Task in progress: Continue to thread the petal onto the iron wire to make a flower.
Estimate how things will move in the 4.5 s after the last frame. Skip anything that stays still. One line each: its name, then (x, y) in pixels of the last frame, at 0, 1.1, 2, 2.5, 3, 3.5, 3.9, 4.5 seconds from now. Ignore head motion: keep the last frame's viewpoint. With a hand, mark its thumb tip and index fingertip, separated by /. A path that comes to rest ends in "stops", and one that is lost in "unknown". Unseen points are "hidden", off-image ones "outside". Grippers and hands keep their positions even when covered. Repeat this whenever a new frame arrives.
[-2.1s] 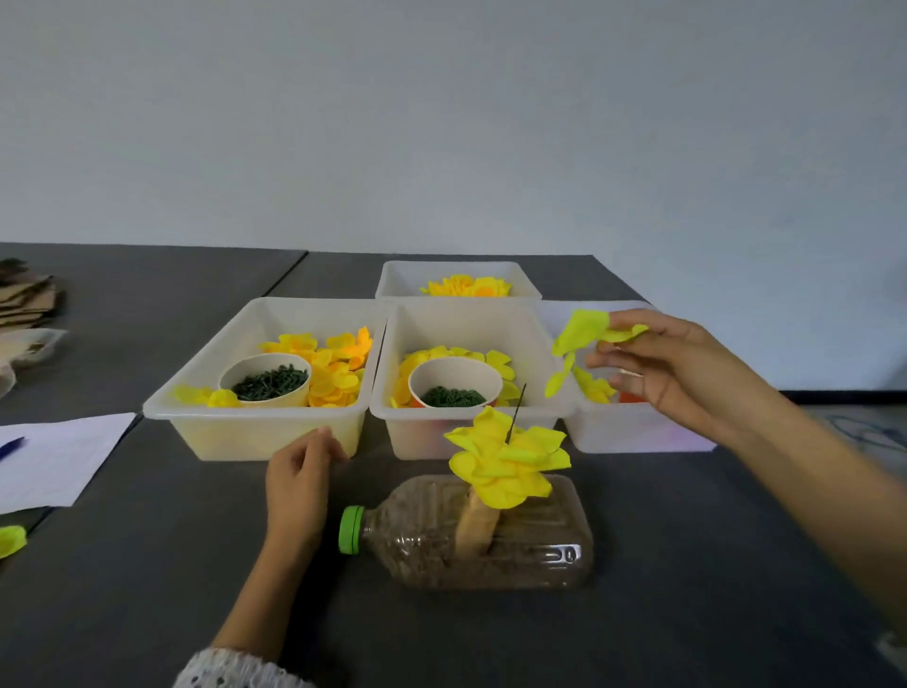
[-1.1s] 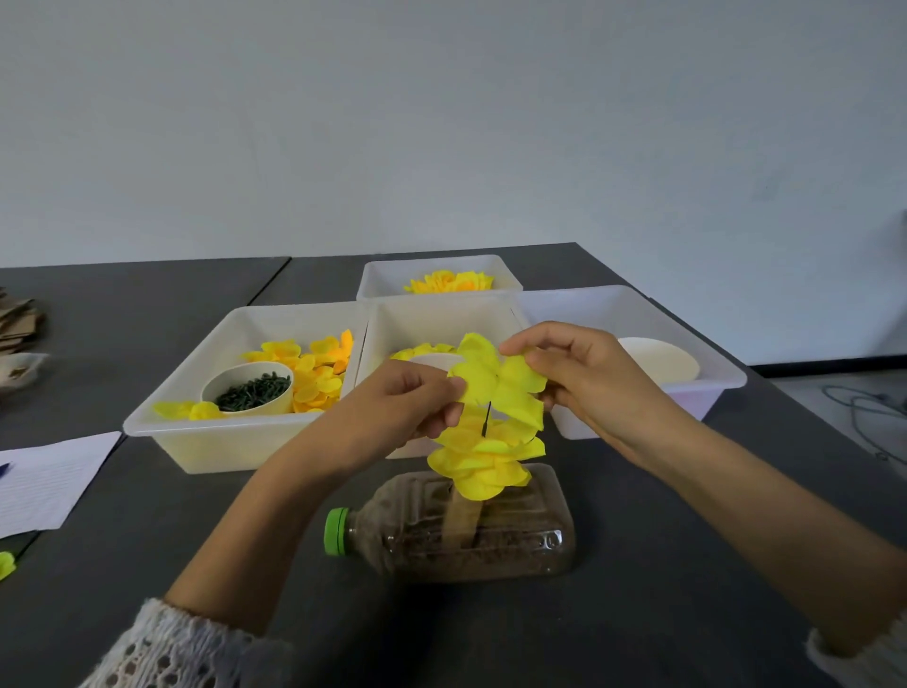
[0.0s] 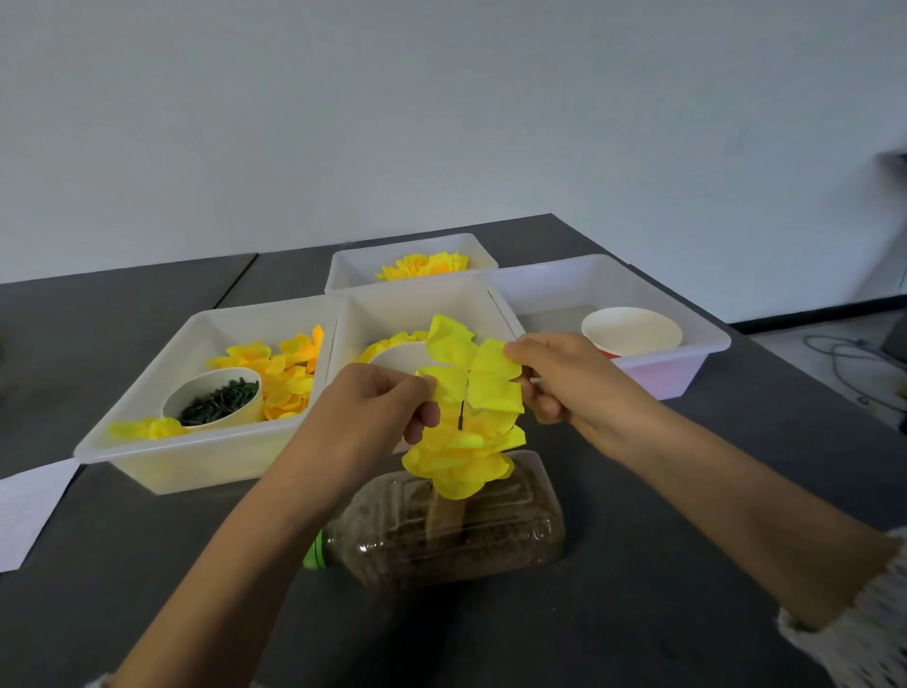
yellow fabric petal layer: (469, 370) (463, 424) (461, 419) (461, 419) (461, 418) (464, 415) (462, 431) (464, 434)
left hand: (429, 373)/(441, 429) (428, 432)/(425, 493) (434, 410)/(452, 482) (378, 377)/(411, 443) (399, 376)/(436, 440) (422, 390)/(435, 458) (409, 454)/(415, 497) (428, 460)/(418, 512)
right hand: (506, 347)/(512, 376) (482, 390)/(497, 416) (468, 363)/(492, 394) (477, 360)/(500, 392) (481, 372)/(506, 401) (484, 372)/(507, 403) (487, 402)/(505, 425) (487, 403)/(502, 425)

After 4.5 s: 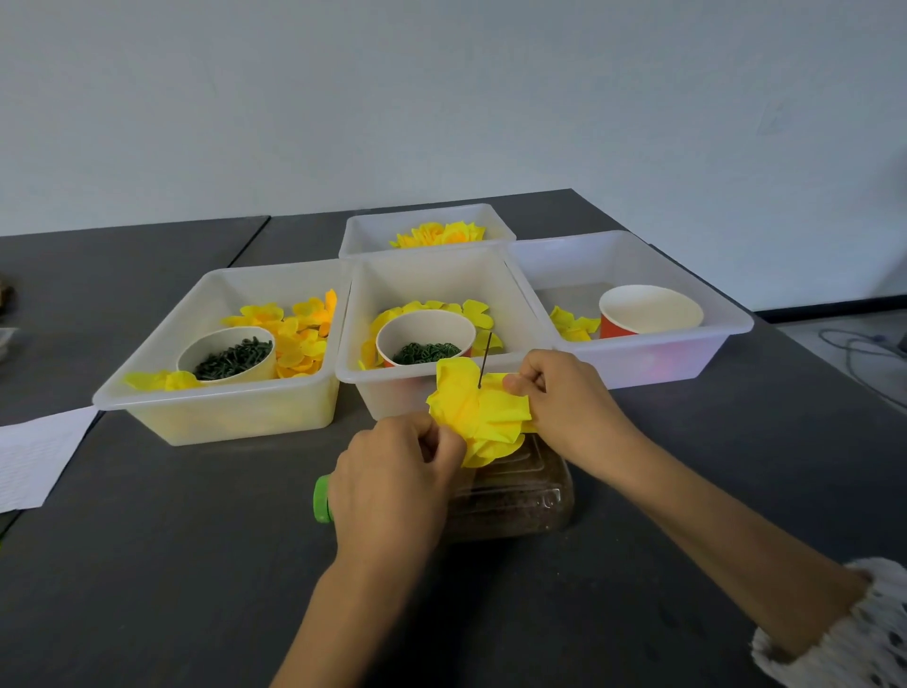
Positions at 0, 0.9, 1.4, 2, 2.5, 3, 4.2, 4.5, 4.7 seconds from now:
left hand: (442, 424)/(431, 472) (432, 426)/(426, 478) (499, 402)/(510, 352) (480, 449)/(510, 384) (492, 442)/(501, 410) (486, 419)/(480, 407) (452, 444)/(449, 438) (459, 444)/(452, 436) (483, 455)/(450, 418)
right hand: (502, 372)/(517, 394) (499, 379)/(511, 402) (599, 274)/(588, 285) (525, 442)/(517, 419) (510, 436)/(503, 413) (495, 417)/(498, 414) (521, 415)/(519, 417) (529, 411)/(528, 409) (532, 418)/(528, 407)

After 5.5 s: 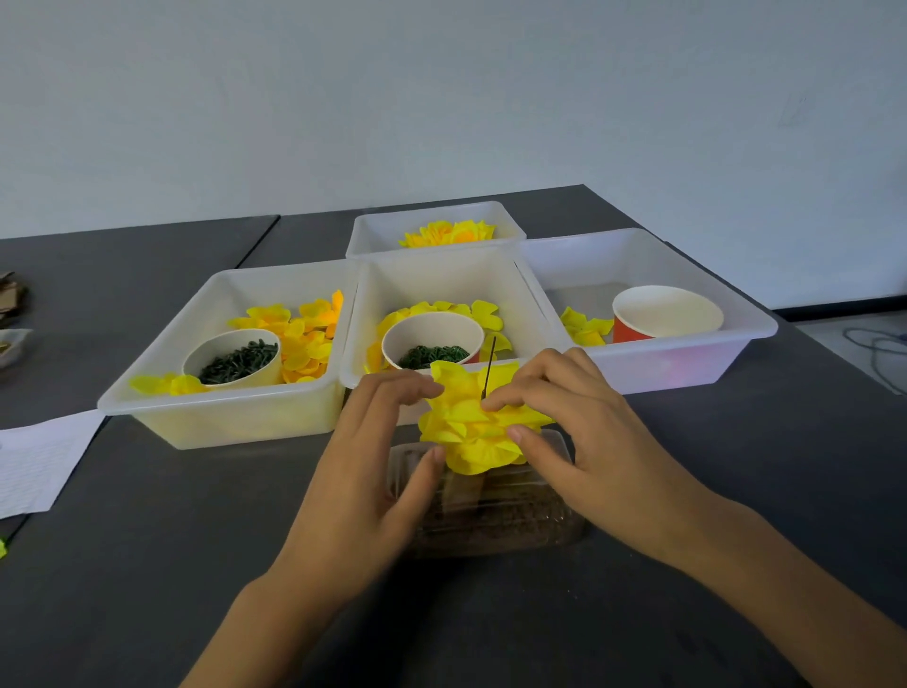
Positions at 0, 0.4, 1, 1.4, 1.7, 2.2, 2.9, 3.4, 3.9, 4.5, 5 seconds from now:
green plastic calyx: hidden hidden hidden hidden hidden hidden (636, 310) (642, 303) (636, 289) (488, 324) (495, 343)
left hand: (443, 442)/(446, 387) (443, 461)/(440, 427) (454, 476)/(462, 432) (496, 396)/(502, 351) (514, 482)/(525, 384) (510, 490)/(516, 388) (510, 480)/(514, 389) (509, 475)/(515, 392) stops
right hand: (507, 424)/(480, 401) (500, 415)/(462, 393) (503, 421)/(462, 395) (558, 407)/(515, 385) (698, 334)/(666, 329) (647, 337)/(640, 337) (644, 295)/(650, 300) (662, 291)/(653, 297) (658, 268)/(645, 276) (497, 318)/(499, 320) (505, 346)/(505, 345)

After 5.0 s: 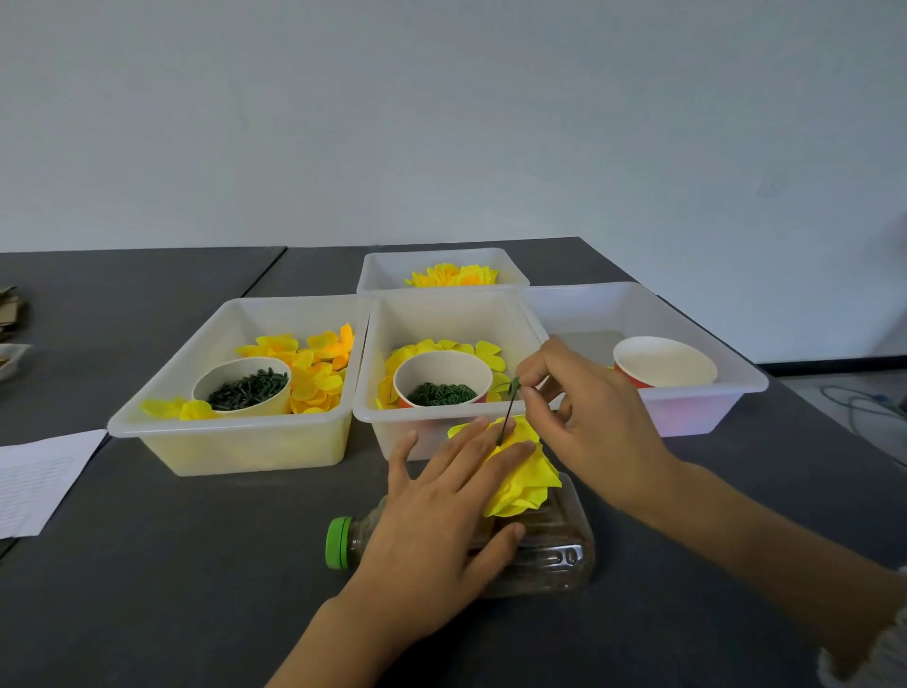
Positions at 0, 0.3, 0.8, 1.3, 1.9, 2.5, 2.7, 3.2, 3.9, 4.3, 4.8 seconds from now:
green plastic calyx: (514, 384) (514, 382) (506, 380) (509, 379) (504, 419) (499, 439) (500, 442) (501, 444) (490, 441) (498, 445) (494, 456)
left hand: (521, 511)/(531, 434) (522, 512)/(532, 435) (521, 512)/(531, 433) (519, 512)/(529, 436) (519, 513)/(524, 435) (521, 518)/(529, 438) (524, 521)/(535, 437) (528, 526)/(543, 447) (526, 531)/(541, 468) (529, 535)/(547, 465) (518, 512)/(547, 494)
right hand: (524, 388)/(525, 387) (522, 390)/(520, 388) (509, 383)/(512, 388) (504, 381)/(517, 371) (497, 418)/(506, 374) (485, 419)/(503, 430) (484, 418)/(502, 430) (482, 418)/(503, 430) (484, 412)/(505, 430) (487, 421)/(503, 437) (485, 435)/(510, 456)

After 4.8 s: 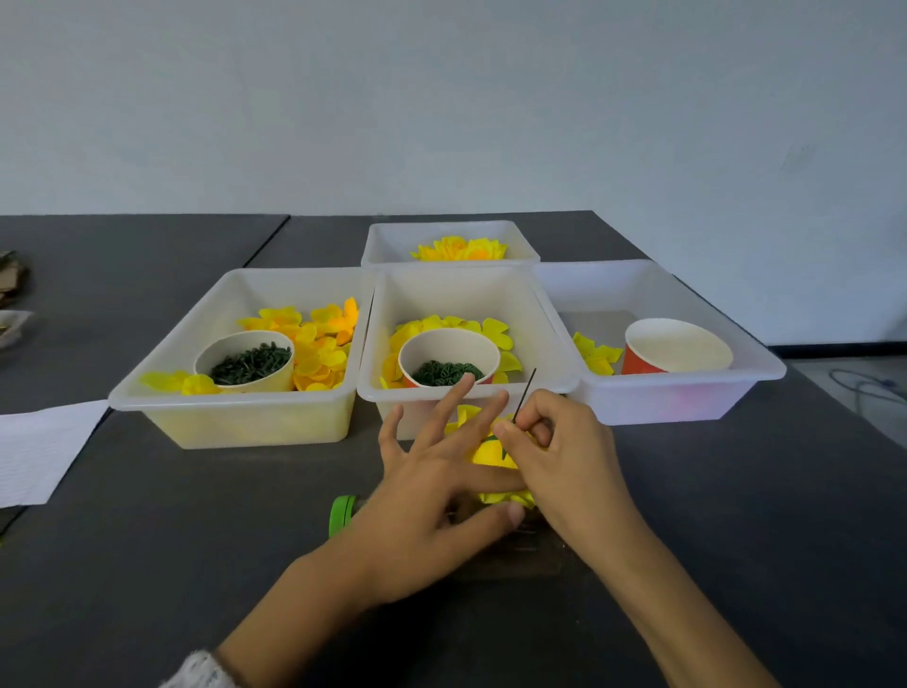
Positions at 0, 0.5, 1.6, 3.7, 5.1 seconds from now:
yellow fabric rose: (496, 460) (521, 464) hidden (540, 672) (522, 636)
left hand: (525, 501)/(555, 483) (533, 415)/(538, 419) unknown
right hand: (492, 420)/(517, 443) (623, 518)/(609, 506) unknown

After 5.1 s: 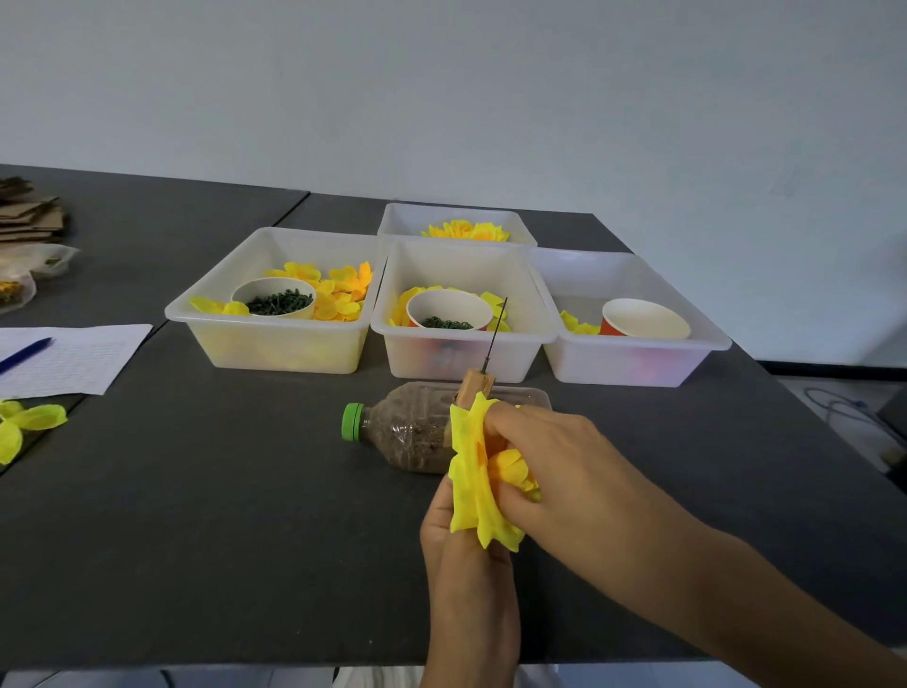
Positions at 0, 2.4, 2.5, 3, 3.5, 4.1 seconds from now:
yellow fabric rose: (489, 472) (509, 486) (498, 489) (518, 496) (527, 502) (512, 474)
left hand: (485, 503)/(498, 485) (502, 510)/(498, 472) (484, 510)/(501, 486) (508, 475)/(520, 495) (535, 527)/(559, 563) (565, 485)/(535, 398)
right hand: (476, 467)/(474, 451) (457, 558)/(530, 389) (464, 530)/(491, 417) (474, 543)/(480, 465) (558, 531)/(536, 490) (606, 484)/(566, 465)

